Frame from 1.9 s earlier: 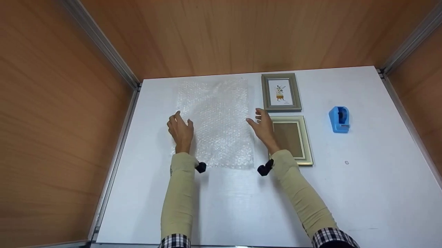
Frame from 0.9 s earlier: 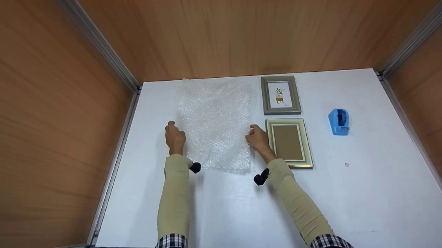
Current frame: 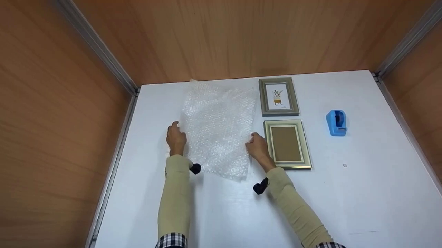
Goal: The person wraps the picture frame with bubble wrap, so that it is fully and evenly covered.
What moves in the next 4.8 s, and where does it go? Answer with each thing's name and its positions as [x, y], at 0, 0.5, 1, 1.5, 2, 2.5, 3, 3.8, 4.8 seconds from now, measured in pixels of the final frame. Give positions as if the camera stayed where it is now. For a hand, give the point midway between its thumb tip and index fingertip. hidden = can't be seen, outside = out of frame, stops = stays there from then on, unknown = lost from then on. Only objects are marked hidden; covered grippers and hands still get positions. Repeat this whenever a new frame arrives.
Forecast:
cream picture frame with brown center: [287, 144] [287, 144] [287, 144] [287, 144] [287, 144] [287, 144] [285, 144] [284, 140] [259, 123]
left hand: [176, 127] [175, 126] [179, 119] [209, 120] [240, 129] [257, 139] [264, 147] [263, 144] [237, 130]
right hand: [247, 139] [246, 139] [249, 133] [264, 129] [284, 127] [295, 130] [302, 141] [303, 141] [278, 123]

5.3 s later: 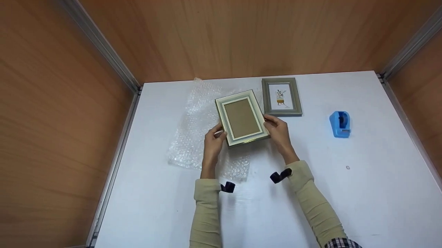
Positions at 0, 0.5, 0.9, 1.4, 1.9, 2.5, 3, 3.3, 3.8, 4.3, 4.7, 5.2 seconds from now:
cream picture frame with brown center: [242, 118] [228, 119] [222, 120] [220, 121] stops
left hand: [221, 128] [209, 129] [204, 129] [203, 131] [201, 132] stops
right hand: [261, 119] [246, 119] [239, 120] [237, 120] [235, 120] [235, 120] [235, 120] [235, 121] [235, 120] [255, 105] [253, 105] [248, 111]

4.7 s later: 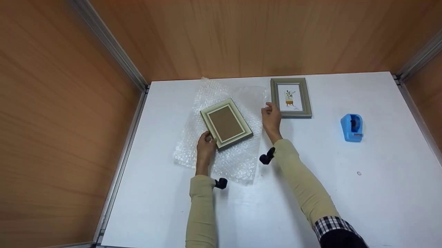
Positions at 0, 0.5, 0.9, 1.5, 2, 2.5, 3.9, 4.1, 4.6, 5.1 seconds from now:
left hand: [209, 135] [209, 135] [209, 135] [209, 135] [205, 134] [174, 145] [214, 131] [222, 129] [229, 129] [231, 130]
right hand: [261, 106] [255, 112] [246, 116] [236, 124] [236, 127] stops

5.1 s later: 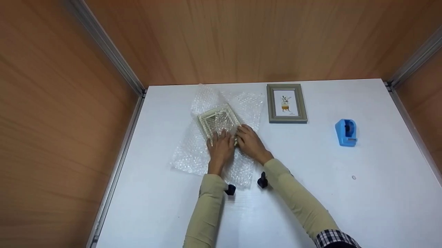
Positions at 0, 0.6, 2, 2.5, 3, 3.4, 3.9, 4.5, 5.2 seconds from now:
left hand: [228, 135] [225, 137] [223, 137] [220, 131] [220, 137] [218, 135] [217, 134] [217, 133] [212, 129]
right hand: [233, 134] [240, 137] [241, 158] [232, 138] [228, 133] [241, 132] [233, 139] [222, 145] [220, 144]

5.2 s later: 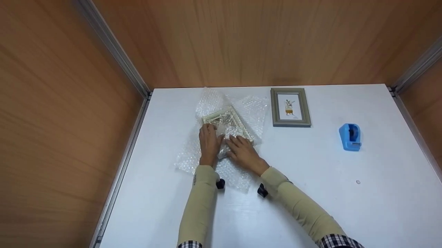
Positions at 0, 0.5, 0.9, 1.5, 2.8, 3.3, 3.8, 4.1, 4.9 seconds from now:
left hand: [216, 132] [213, 132] [213, 131] [200, 116] [199, 106] [209, 101] [218, 104] [223, 113] [225, 126]

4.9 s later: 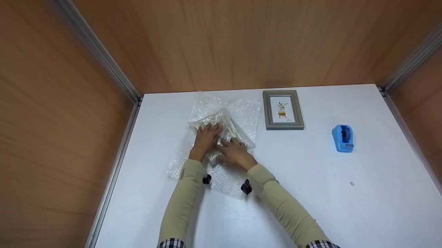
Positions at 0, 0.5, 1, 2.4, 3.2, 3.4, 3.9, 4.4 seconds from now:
right hand: [212, 152] [212, 152] [211, 153] [275, 140] [336, 140] [349, 141] [347, 141] unknown

